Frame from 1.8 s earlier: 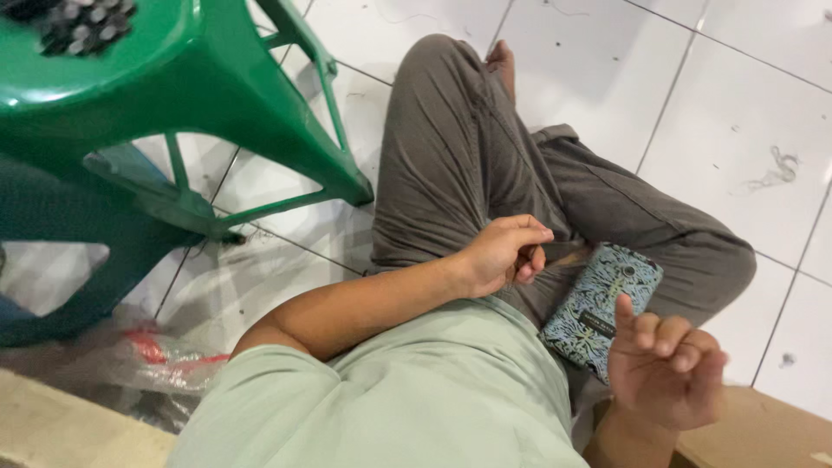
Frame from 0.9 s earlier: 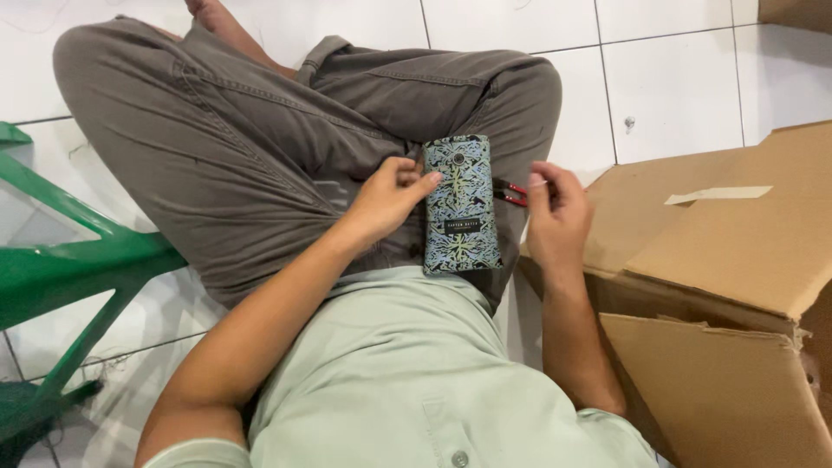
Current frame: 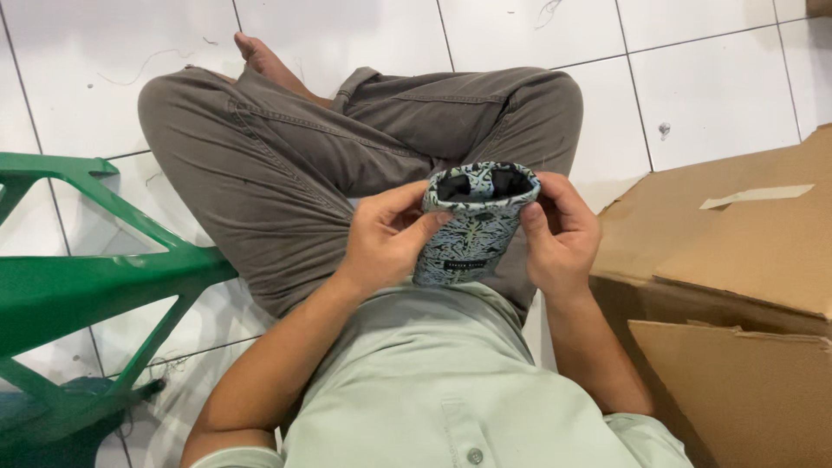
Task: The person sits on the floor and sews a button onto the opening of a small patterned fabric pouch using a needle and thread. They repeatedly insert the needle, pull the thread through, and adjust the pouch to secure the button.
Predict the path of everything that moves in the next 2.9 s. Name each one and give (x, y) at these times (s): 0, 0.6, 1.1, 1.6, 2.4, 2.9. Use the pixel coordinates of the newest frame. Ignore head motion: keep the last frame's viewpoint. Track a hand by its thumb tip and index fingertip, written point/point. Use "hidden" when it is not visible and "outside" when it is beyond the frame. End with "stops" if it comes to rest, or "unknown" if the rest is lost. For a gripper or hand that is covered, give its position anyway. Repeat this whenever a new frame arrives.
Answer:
blue-green patterned fabric pouch: (471, 227) (489, 254) (510, 240) (530, 229) (508, 265) (494, 288)
left hand: (446, 218)/(451, 191) (445, 242)/(462, 207) (470, 252)/(468, 178) (502, 233)/(505, 233) (491, 216)/(490, 218) (502, 235)/(504, 222)
right hand: (525, 202)/(526, 176) (553, 270)/(553, 220) (528, 251)/(556, 234) (508, 257)/(561, 223) (528, 247)/(547, 231) (516, 246)/(527, 235)

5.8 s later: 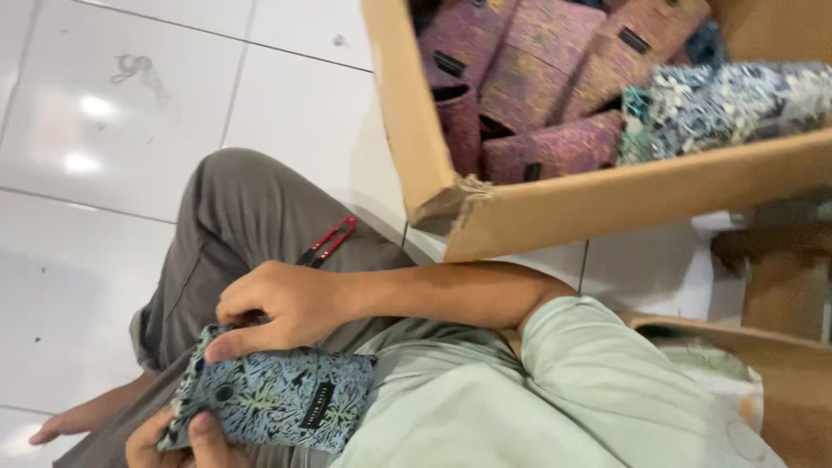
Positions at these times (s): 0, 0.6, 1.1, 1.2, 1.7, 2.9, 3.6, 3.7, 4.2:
blue-green patterned fabric pouch: (270, 394) (376, 253) (342, 227) (347, 226) (315, 307) outside outside outside outside
left hand: (203, 417)/(177, 412) outside outside outside outside outside outside outside outside
right hand: (216, 362)/(246, 338) (356, 191)/(356, 195) (316, 182)/(323, 186) (319, 186)/(326, 191) (237, 267)/(243, 266) (213, 460)/outside (236, 437)/(221, 413) (233, 442)/(221, 417) (224, 449)/(214, 429)

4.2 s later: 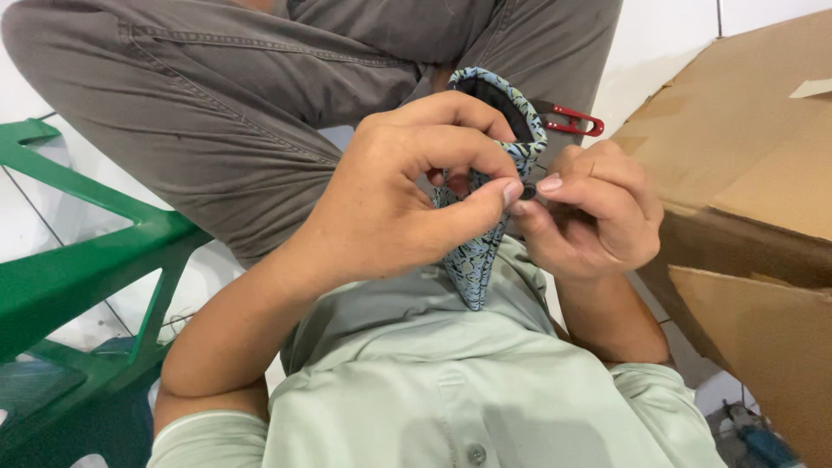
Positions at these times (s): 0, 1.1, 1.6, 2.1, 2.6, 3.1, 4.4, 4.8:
blue-green patterned fabric pouch: (484, 227) (483, 183) (483, 169) (493, 198) (509, 260) (510, 263) (496, 262) (497, 255)
left hand: (505, 191)/(505, 184) (359, 196)/(355, 166) (316, 217)/(338, 177) (461, 135)/(454, 126) (539, 139)/(538, 148) (561, 161)/(567, 157) (522, 237)/(536, 191) (524, 217)/(524, 187)
right hand: (510, 196)/(552, 182) (499, 191)/(532, 118) (499, 183)/(532, 98) (487, 194)/(552, 95) (555, 167)/(594, 158) (574, 170)/(603, 156) (551, 208)/(571, 192) (536, 211)/(562, 196)

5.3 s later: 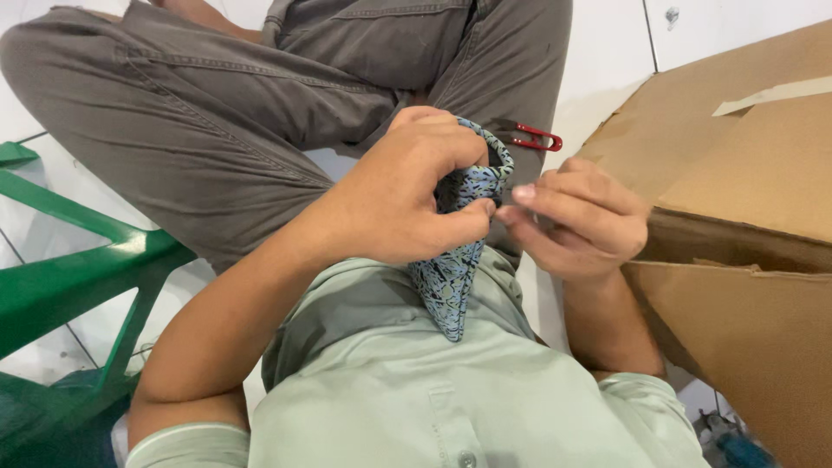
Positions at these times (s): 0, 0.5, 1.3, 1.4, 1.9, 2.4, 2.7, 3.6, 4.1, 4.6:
blue-green patterned fabric pouch: (452, 254) (460, 245) (465, 239) (465, 237) (463, 240) (458, 242) (455, 243) (452, 248) (456, 262) (466, 266)
left hand: (481, 215)/(461, 189) (488, 220)/(482, 188) (493, 209)/(478, 185) (496, 207)/(478, 183) (494, 208)/(483, 179) (483, 212)/(476, 179) (479, 211)/(474, 177) (481, 210)/(471, 179) (488, 220)/(476, 185) (482, 240)/(463, 205)
right hand: (498, 204)/(520, 193) (500, 210)/(520, 195) (496, 208)/(525, 185) (498, 209)/(529, 183) (494, 210)/(529, 188) (502, 205)/(519, 188) (502, 206)/(517, 187) (503, 209)/(527, 158) (504, 212)/(518, 171) (502, 223)/(514, 200)

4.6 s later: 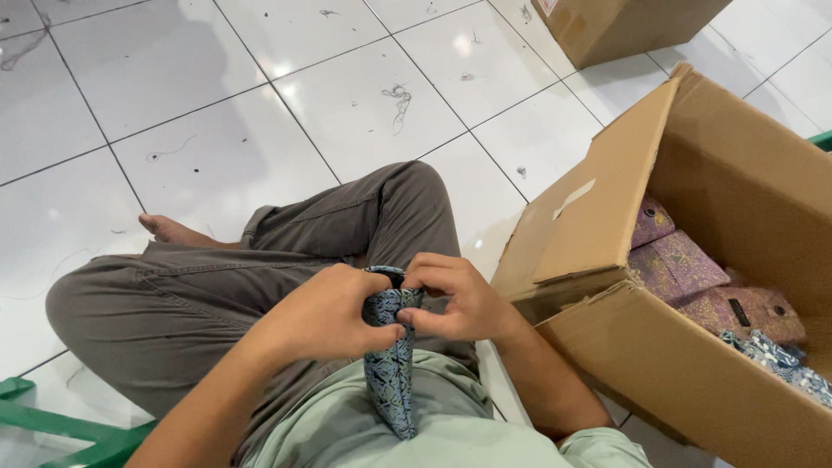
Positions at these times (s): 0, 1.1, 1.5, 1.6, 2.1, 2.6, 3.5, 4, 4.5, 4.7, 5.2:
blue-green patterned fabric pouch: (391, 354) (391, 354) (388, 355) (387, 354) (390, 352) (392, 348) (387, 343) (383, 342) (378, 349) (377, 349) (378, 325)
left hand: (394, 329)/(378, 312) (392, 322)/(384, 306) (397, 328)/(394, 298) (394, 328)/(389, 306) (394, 325)/(393, 309) (399, 328)/(397, 306) (395, 317)/(386, 304) (390, 316)/(386, 281) (389, 320)/(384, 302) (392, 315)/(384, 300) (398, 330)/(388, 309)
right hand: (408, 316)/(410, 298) (410, 316)/(412, 296) (409, 321)/(412, 300) (408, 320)/(414, 301) (412, 321)/(420, 303) (417, 316)/(422, 297) (418, 312)/(411, 287) (416, 307)/(412, 282) (410, 306)/(406, 280) (411, 299)/(407, 280) (430, 268)/(425, 274)

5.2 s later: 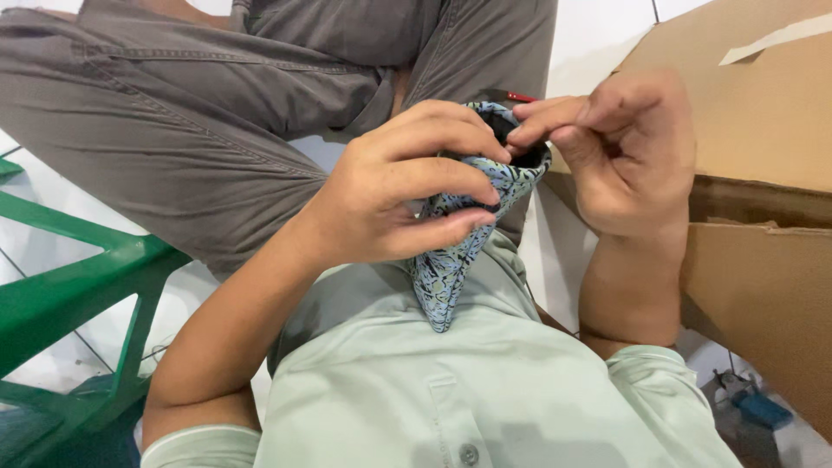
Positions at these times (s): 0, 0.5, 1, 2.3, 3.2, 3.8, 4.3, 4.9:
blue-green patterned fabric pouch: (458, 211) (508, 221) (520, 210) (514, 230) (511, 231) (505, 232) (503, 230) (501, 217)
left hand: (483, 222)/(484, 194) (505, 258)/(506, 229) (527, 238)/(525, 212) (524, 222)/(528, 198) (526, 221)/(529, 194) (522, 222)/(524, 196) (521, 219)/(527, 192) (505, 229)/(515, 201)
right hand: (554, 128)/(546, 140) (581, 164)/(568, 167) (613, 185)/(574, 185) (585, 184)/(564, 179) (572, 193)/(562, 186) (572, 202)/(556, 190) (568, 200)/(551, 185) (557, 198)/(541, 185)

